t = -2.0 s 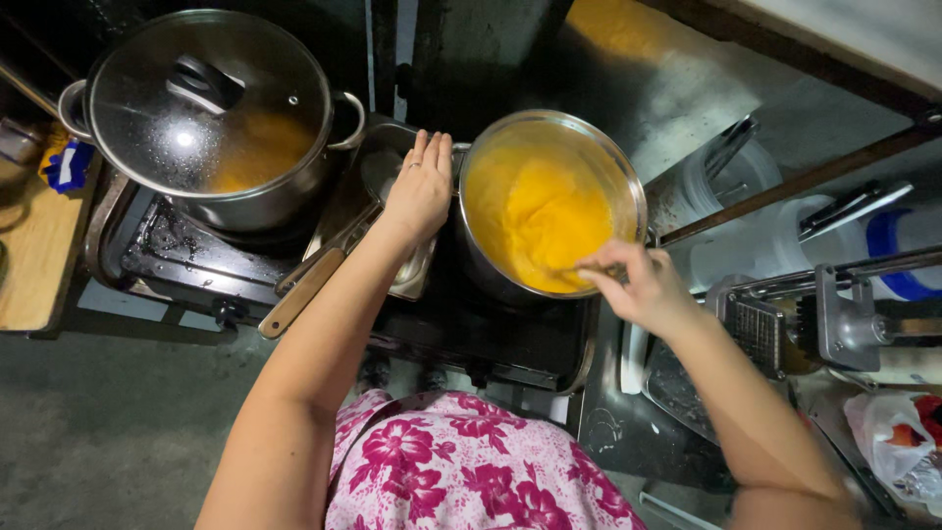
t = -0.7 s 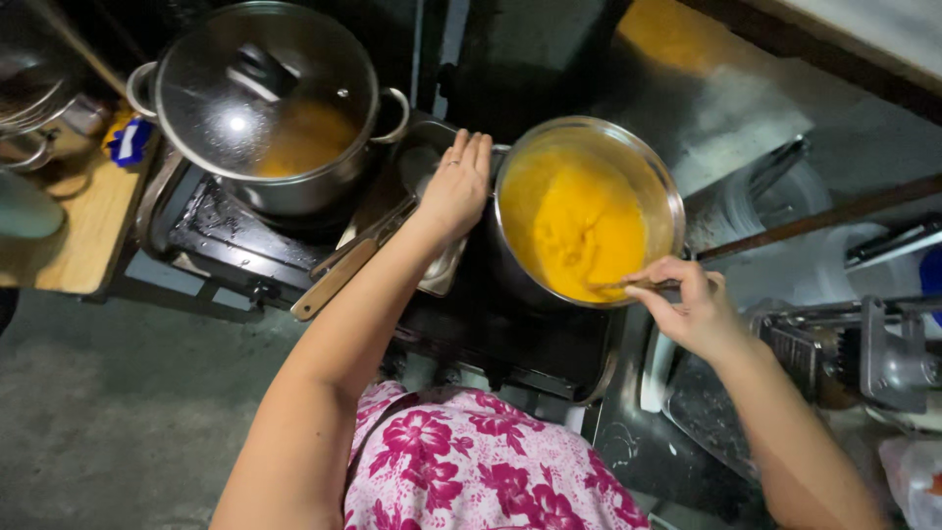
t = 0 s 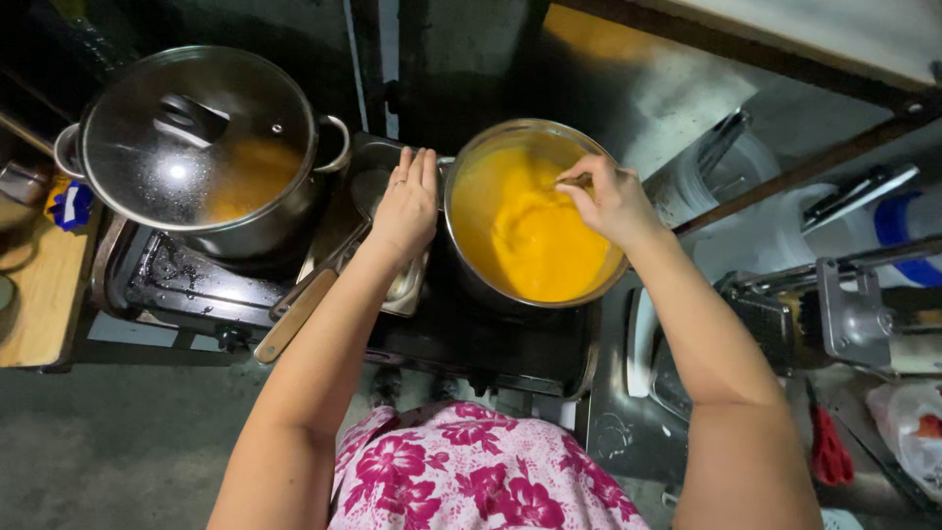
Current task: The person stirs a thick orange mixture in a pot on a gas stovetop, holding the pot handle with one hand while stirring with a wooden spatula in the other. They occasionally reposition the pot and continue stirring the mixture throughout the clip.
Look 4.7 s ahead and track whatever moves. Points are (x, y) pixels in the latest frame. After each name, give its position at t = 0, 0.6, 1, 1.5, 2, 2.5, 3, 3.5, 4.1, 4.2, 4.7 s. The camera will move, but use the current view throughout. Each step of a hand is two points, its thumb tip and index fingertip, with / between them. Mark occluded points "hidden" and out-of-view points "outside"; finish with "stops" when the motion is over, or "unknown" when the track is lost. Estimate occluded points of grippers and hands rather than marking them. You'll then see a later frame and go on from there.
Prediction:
wooden spatula: (568, 183) (591, 284) (593, 208) (585, 177) (609, 270) (507, 196) (595, 178) (492, 174) (477, 175) (491, 166) (588, 182)
left hand: (425, 194)/(425, 149) (419, 201)/(422, 154) (418, 197)/(424, 148) (420, 204)/(426, 152) (417, 202)/(420, 157) (398, 203)/(402, 152) (384, 187)/(386, 137) (379, 185)/(382, 135) stops
right hand: (560, 184)/(581, 167) (597, 288)/(616, 264) (591, 206)/(604, 185) (587, 181)/(605, 156) (595, 272)/(630, 248) (513, 186)/(545, 168) (603, 167)/(646, 155) (490, 163)/(525, 148) (474, 171)/(506, 155) (495, 155)/(526, 139) (599, 169)/(639, 158)

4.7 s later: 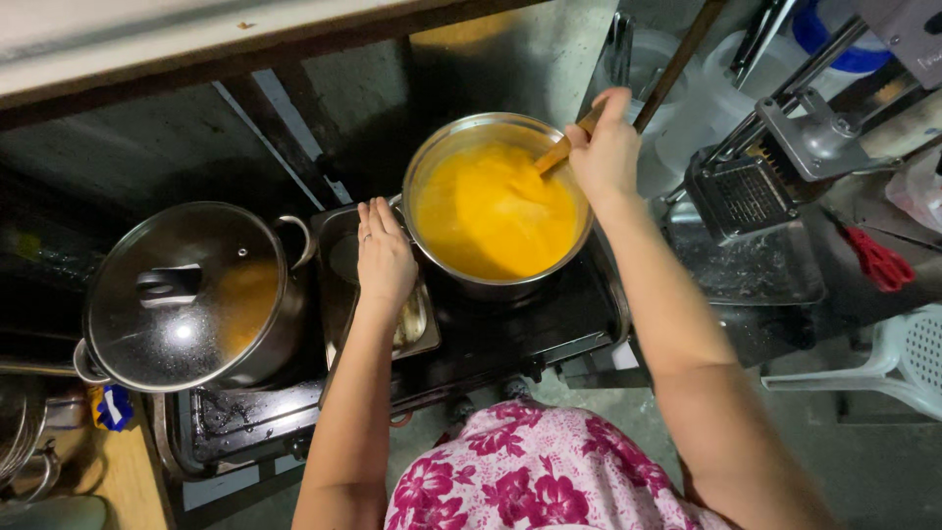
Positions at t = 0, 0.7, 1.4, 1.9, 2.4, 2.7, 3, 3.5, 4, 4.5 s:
wooden spatula: (570, 141) (497, 224) (530, 141) (543, 142) (545, 219) (603, 233) (597, 212) (583, 160) (616, 220) (605, 183)
left hand: (394, 239)/(376, 198) (404, 240)/(385, 198) (409, 240)/(391, 196) (416, 244)/(396, 199) (546, 253)/(527, 192) (597, 248)/(599, 206) (598, 221)/(590, 213) (586, 167)/(575, 154) (623, 227)/(613, 228) (607, 181)/(601, 179)
right hand: (573, 126)/(602, 99) (488, 226)/(506, 196) (532, 125)/(558, 97) (539, 121)/(580, 80) (538, 245)/(541, 217) (634, 234)/(642, 199) (684, 161)/(699, 150) (675, 157)/(679, 155) stops

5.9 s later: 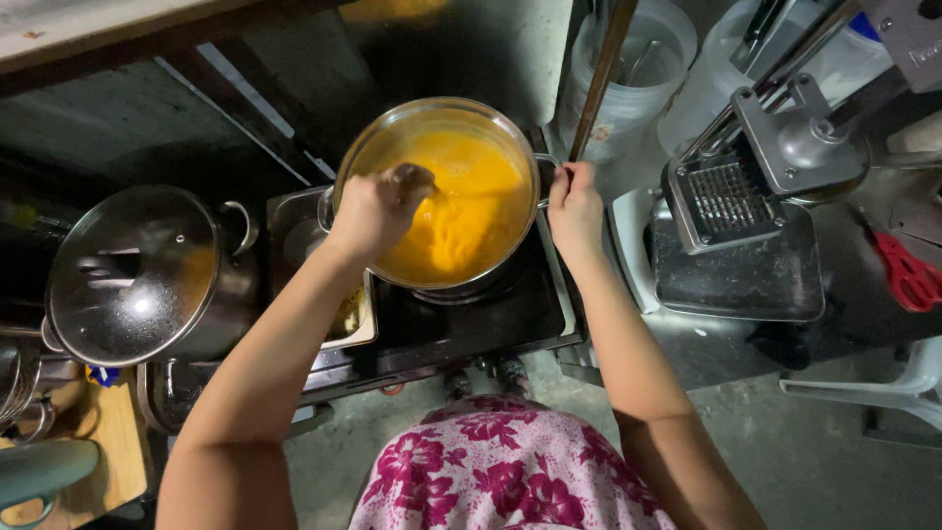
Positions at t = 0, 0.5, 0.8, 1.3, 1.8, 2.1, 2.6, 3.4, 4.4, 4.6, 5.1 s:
wooden spatula: (418, 183) (409, 226) (419, 271) (422, 184) (420, 217) (423, 266) (435, 184) (466, 220) (439, 154) (458, 187) (445, 220)
left hand: (425, 189)/(425, 177) (419, 232)/(419, 224) (427, 284)/(429, 273) (430, 190)/(429, 177) (427, 224)/(426, 212) (432, 277)/(435, 266) (439, 190)/(440, 180) (473, 226)/(475, 225) (444, 165)/(445, 152) (463, 197)/(467, 187) (446, 226)/(448, 222)

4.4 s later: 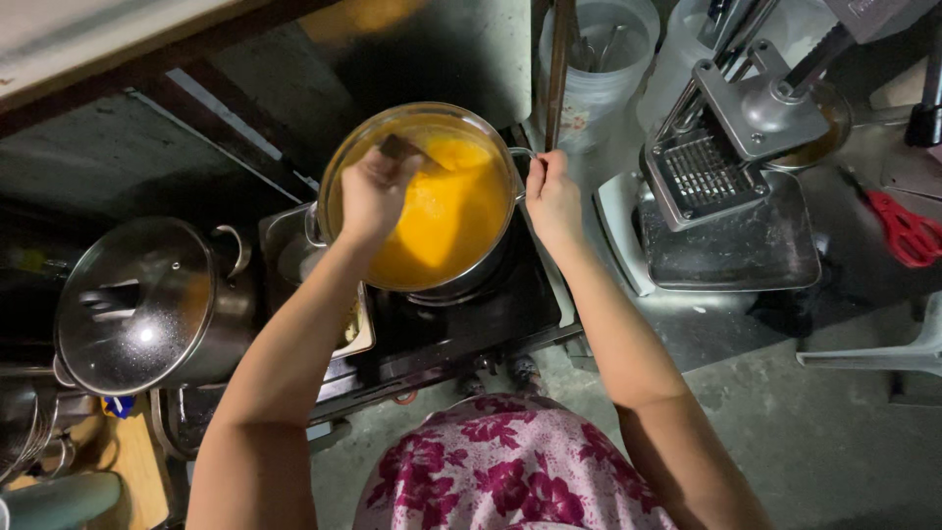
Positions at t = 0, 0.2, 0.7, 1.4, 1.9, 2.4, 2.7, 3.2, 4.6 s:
wooden spatula: (411, 155) (430, 184) (420, 215) (390, 164) (401, 255) (399, 185) (377, 155) (384, 241) (345, 253)
left hand: (417, 165)/(417, 152) (436, 193)/(439, 183) (421, 222)/(423, 217) (394, 172)/(388, 164) (402, 265)/(408, 255) (397, 193)/(384, 188) (388, 165)/(377, 155) (384, 254)/(391, 243) (350, 264)/(345, 252)

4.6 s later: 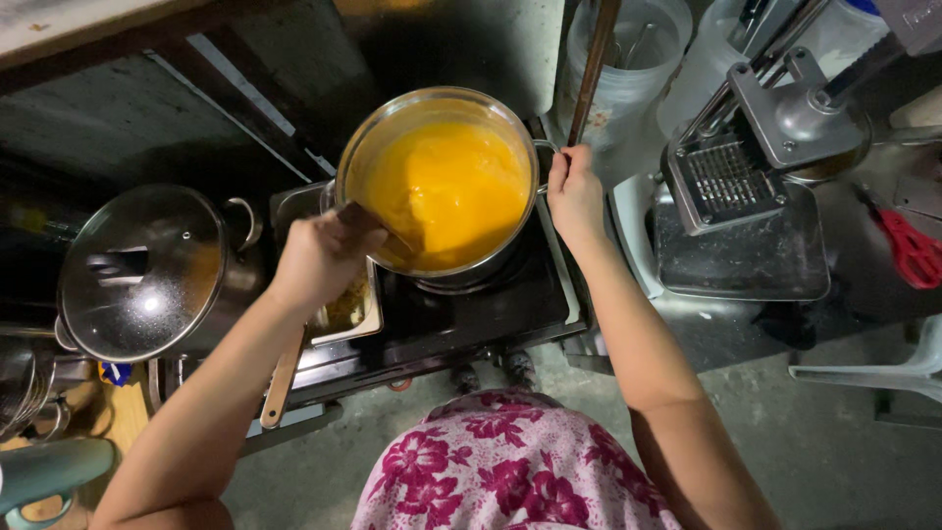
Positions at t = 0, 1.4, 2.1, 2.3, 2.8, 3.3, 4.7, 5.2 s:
wooden spatula: (375, 228) (389, 280) (358, 196) (396, 152) (350, 182) (360, 265) (429, 221) (417, 191)
left hand: (381, 239)/(375, 227) (423, 278)/(418, 264) (297, 252)/(275, 206) (296, 248)/(274, 199) (294, 254)/(269, 205) (290, 236)/(267, 197) stops
right hand: (558, 156)/(568, 151) (397, 292)/(378, 264) (374, 184)/(374, 171) (412, 136)/(415, 116) (356, 177)/(360, 158) (367, 257)/(370, 253) (437, 218)/(459, 180) (477, 204)/(516, 185)

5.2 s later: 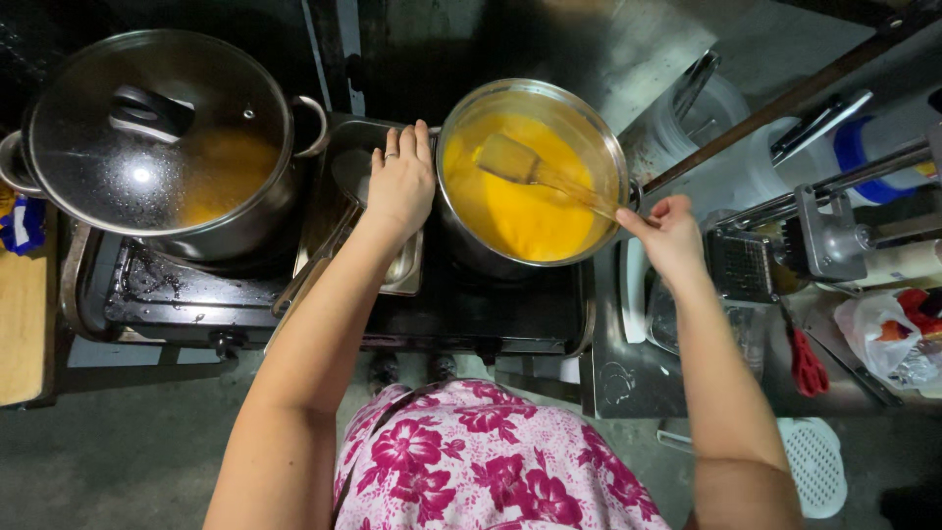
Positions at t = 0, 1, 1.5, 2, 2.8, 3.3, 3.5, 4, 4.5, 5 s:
wooden spatula: (556, 180) (580, 147) (532, 208) (521, 165) (535, 144) (536, 229) (554, 228) (531, 127) (558, 219) (550, 188)
right hand: (621, 215)/(656, 212) (615, 148)/(630, 144) (542, 202)/(559, 194) (542, 155)/(558, 144) (547, 116)/(560, 107) (545, 224)/(552, 219) (572, 219)/(578, 217) (542, 119)/(546, 115) (582, 215)/(581, 213) (578, 176)/(575, 170)

